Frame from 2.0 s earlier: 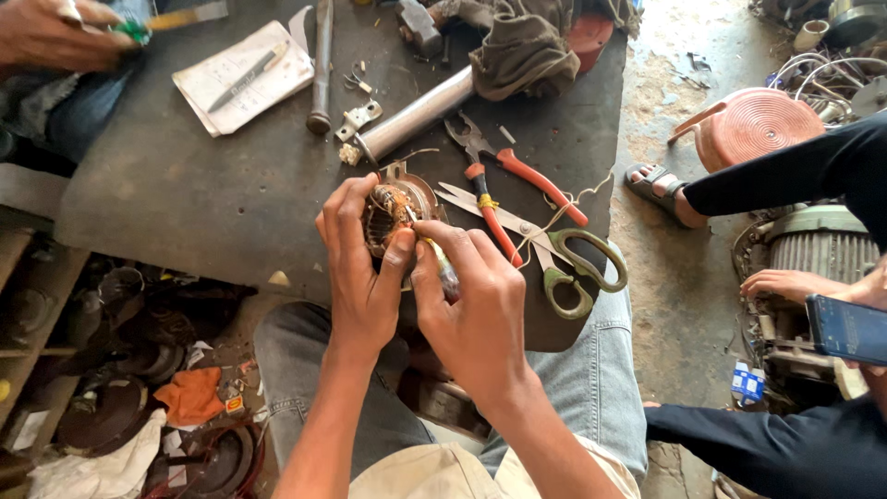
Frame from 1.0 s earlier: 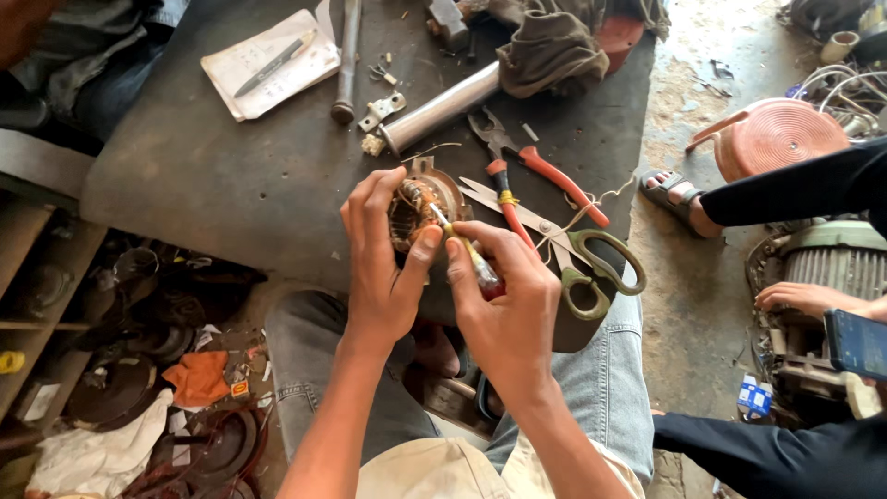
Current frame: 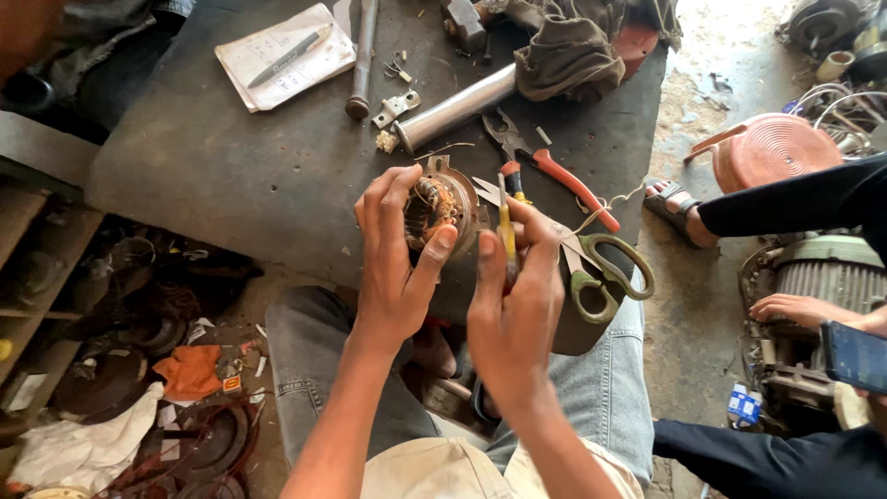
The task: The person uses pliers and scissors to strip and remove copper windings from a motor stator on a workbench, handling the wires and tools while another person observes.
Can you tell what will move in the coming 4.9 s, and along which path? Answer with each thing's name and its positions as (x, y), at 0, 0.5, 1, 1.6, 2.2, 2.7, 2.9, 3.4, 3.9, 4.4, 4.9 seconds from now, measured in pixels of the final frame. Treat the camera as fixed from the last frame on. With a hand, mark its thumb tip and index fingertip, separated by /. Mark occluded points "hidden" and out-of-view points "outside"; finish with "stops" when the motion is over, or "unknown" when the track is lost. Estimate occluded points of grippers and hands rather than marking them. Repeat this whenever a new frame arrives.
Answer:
copper-wound motor stator: (438, 211) (430, 206) (435, 202) (432, 205) (439, 208) (447, 206) (446, 210) (457, 223) (459, 208) (463, 212) (456, 224)
small yellow tester screwdriver: (507, 236) (468, 213) (490, 195) (475, 209) (512, 195) (529, 187) (539, 193) (543, 221) (558, 273) (548, 273) (537, 278)
left hand: (450, 229)/(416, 169) (451, 227)/(415, 165) (450, 224)/(417, 164) (452, 227)/(416, 167) (454, 227)/(424, 167) (457, 227)/(424, 163) (458, 227)/(424, 164) (481, 248)/(454, 177) (489, 207)/(464, 212) (457, 203)/(449, 213) (439, 227)/(425, 189)
right hand: (490, 234)/(510, 207) (465, 218)/(461, 153) (468, 196)/(479, 153) (465, 214)/(471, 154) (473, 206)/(488, 159) (490, 194)/(505, 172) (492, 199)/(513, 171) (506, 213)/(531, 182) (524, 268)/(536, 253) (522, 270)/(522, 259) (542, 295)/(538, 267)

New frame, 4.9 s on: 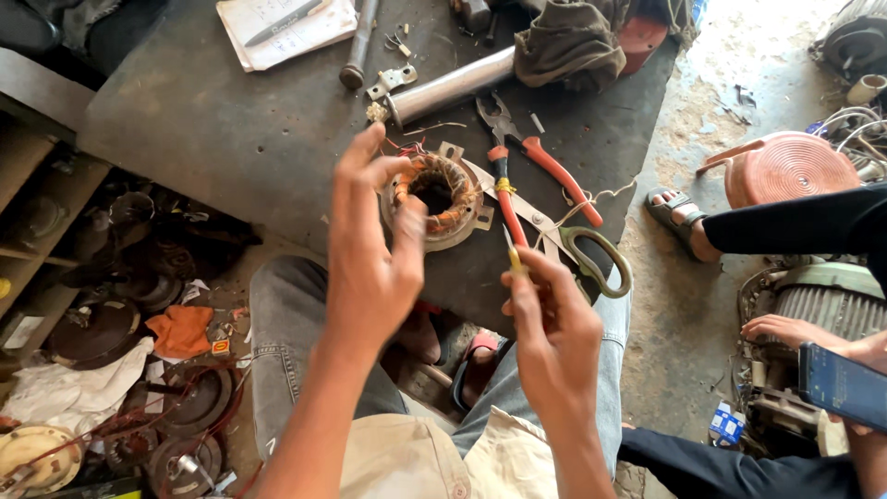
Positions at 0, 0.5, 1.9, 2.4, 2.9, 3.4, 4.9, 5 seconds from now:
copper-wound motor stator: (434, 200) (426, 181) (411, 168) (415, 167) (419, 165) (413, 174) (408, 179) (407, 179)
small yellow tester screwdriver: (517, 263) (539, 295) (452, 212) (433, 204) (431, 204) (449, 214) (473, 161) (471, 163)
left hand: (416, 201)/(405, 161) (464, 225)/(397, 122) (444, 197)/(379, 117) (432, 196)/(377, 119) (425, 192)/(379, 124) (437, 197)/(376, 127) (441, 221)/(389, 120) (441, 221)/(389, 121)
right hand: (520, 281)/(519, 253) (544, 320)/(548, 295) (431, 209)/(442, 172) (422, 208)/(432, 173) (417, 194)/(433, 176) (441, 203)/(447, 186) (467, 159)/(465, 144) (466, 163)/(462, 147)

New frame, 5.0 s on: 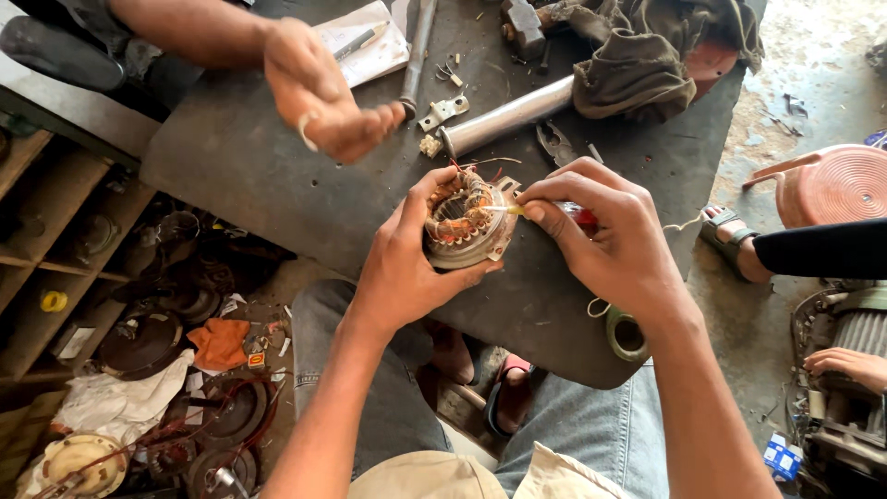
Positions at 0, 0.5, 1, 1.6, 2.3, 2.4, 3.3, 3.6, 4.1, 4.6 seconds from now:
copper-wound motor stator: (464, 222) (466, 224) (469, 219) (483, 237) (511, 252) (512, 252) (487, 228) (490, 230) (495, 228) (508, 239)
small yellow tester screwdriver: (534, 211) (536, 206) (593, 212) (490, 127) (452, 89) (455, 73) hidden hidden hidden hidden
piece of white string: (675, 227) (675, 227) (675, 227) (675, 227) (675, 227) (675, 227) (675, 227) (675, 227) (675, 227) (656, 239)
left hand: (497, 264)/(449, 164) (498, 268)/(452, 167) (493, 266)/(449, 165) (507, 274)/(469, 181) (523, 290)/(496, 199) (523, 294)/(495, 198) (512, 258)/(470, 179) (511, 264)/(474, 184) (520, 264)/(475, 182) (528, 280)/(505, 206)
right hand: (529, 210)/(524, 194) (508, 203)/(516, 195) (543, 197)/(566, 208) (499, 160)/(501, 106) (458, 119)/(474, 80) (458, 114)/(472, 77) (506, 242)/(535, 194) (527, 226)/(551, 206) (531, 221)/(557, 201) (641, 259)/(647, 253)

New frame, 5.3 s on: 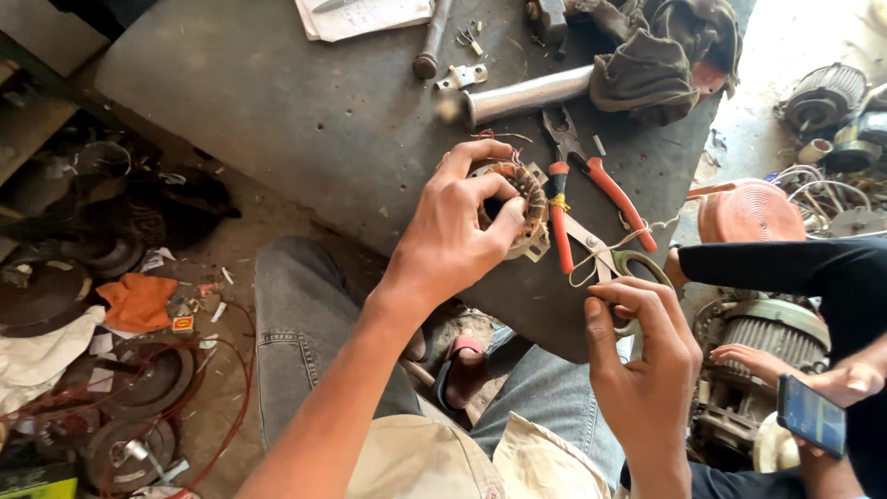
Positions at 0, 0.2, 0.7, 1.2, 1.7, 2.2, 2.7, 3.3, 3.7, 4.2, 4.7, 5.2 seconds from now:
copper-wound motor stator: (509, 208) (514, 205) (505, 207) (516, 213) (517, 220) (522, 218) (514, 217) (513, 222) (516, 224) (535, 224) stops
red-handled pliers: (577, 171) (577, 171) (577, 171) (577, 171) (577, 171) (577, 171) (590, 171) (749, 97) (776, 179) (851, 325) outside (878, 367)
green-handled scissors: (608, 259) (608, 259) (608, 259) (608, 259) (608, 259) (608, 259) (608, 259) (608, 259) (608, 259) (596, 247) (586, 193) (586, 193)
piece of white string: (631, 237) (632, 233) (655, 229) (675, 226) (675, 226) (675, 226) (675, 226) (675, 226) (675, 226) (675, 226) (687, 227) (625, 184)
left hand: (518, 205)/(512, 203) (515, 202)/(512, 199) (512, 203)/(509, 193) (508, 209)/(504, 202) (497, 218)/(513, 207) (506, 207)/(504, 194) (517, 201)/(503, 195) (518, 208)/(506, 203) (509, 206)/(500, 202) (591, 320)/(636, 310) (689, 336)/(726, 294) (588, 102)/(608, 8)
right hand: (591, 302)/(600, 288) (574, 296)/(584, 280) (553, 255)/(612, 187) (549, 249)/(590, 202) (538, 244)/(585, 207) (538, 238)/(597, 192) (574, 217)/(597, 200) (709, 128)/(687, 143) (745, 230)/(704, 209) (818, 375)/(766, 325) outside/(855, 315) (795, 412)/(781, 370)

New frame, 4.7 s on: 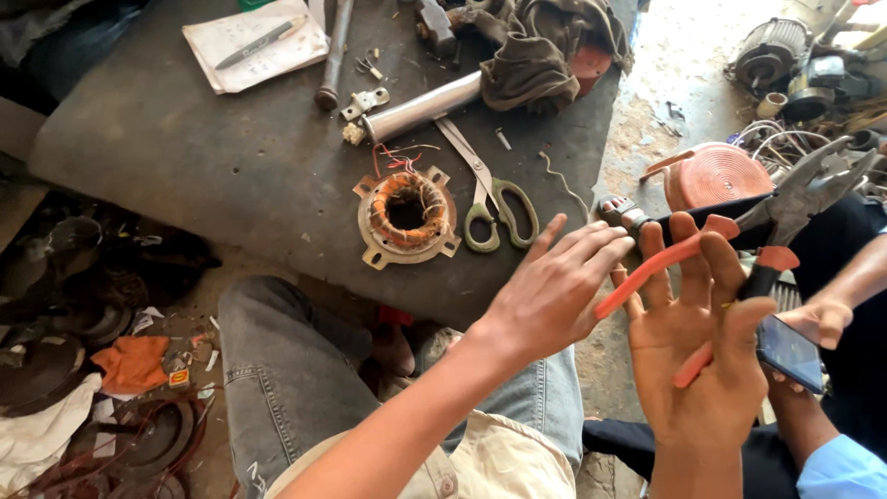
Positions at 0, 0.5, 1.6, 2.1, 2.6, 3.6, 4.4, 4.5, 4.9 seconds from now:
copper-wound motor stator: (406, 215) (406, 215) (375, 207) (373, 205) (370, 206) (371, 215) (382, 210) (381, 210) (380, 226)
red-handled pliers: (748, 247) (708, 284) (481, 235) (475, 236) (474, 235) (473, 281) (523, 271) (523, 264) (515, 193)
piece of white string: (571, 194) (511, 168) (475, 162) stops
left hand: (604, 296)/(626, 249) (450, 101)/(438, 17) (394, 235)/(387, 157) (404, 232)/(390, 151) (406, 232)/(389, 152) (410, 239)/(391, 169) (400, 243)/(377, 168) (403, 243)/(375, 166) (429, 235)/(379, 186)
right hand: (772, 308)/(712, 242) (674, 344)/(662, 308) (533, 294)/(506, 229) (528, 304)/(505, 229) (526, 293)/(507, 236) (490, 313)/(490, 330) (529, 301)/(513, 301) (527, 296)/(512, 283) (509, 224)/(524, 198)

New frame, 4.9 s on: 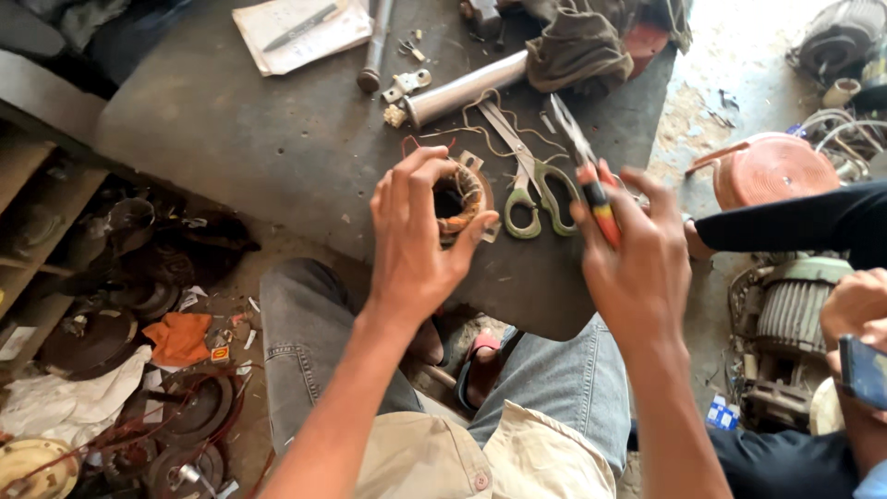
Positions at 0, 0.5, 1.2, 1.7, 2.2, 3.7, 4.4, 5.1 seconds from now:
copper-wound motor stator: (455, 201) (458, 205) (466, 208) (464, 211) (477, 209) (469, 207) (468, 200) (461, 209)
red-handled pliers: (592, 176) (577, 153) stops
left hand: (497, 215)/(451, 160) (454, 203)/(452, 202) (462, 192)/(454, 202) (458, 199)/(453, 197) (485, 231)/(476, 215) (496, 224)/(489, 204) (493, 232)/(489, 217) (449, 198)/(442, 191)
right hand: (580, 209)/(600, 182) (562, 185)/(579, 165) (564, 188)/(580, 172) (563, 190)/(580, 166) (559, 189)/(580, 168) (559, 187)/(574, 172) stops

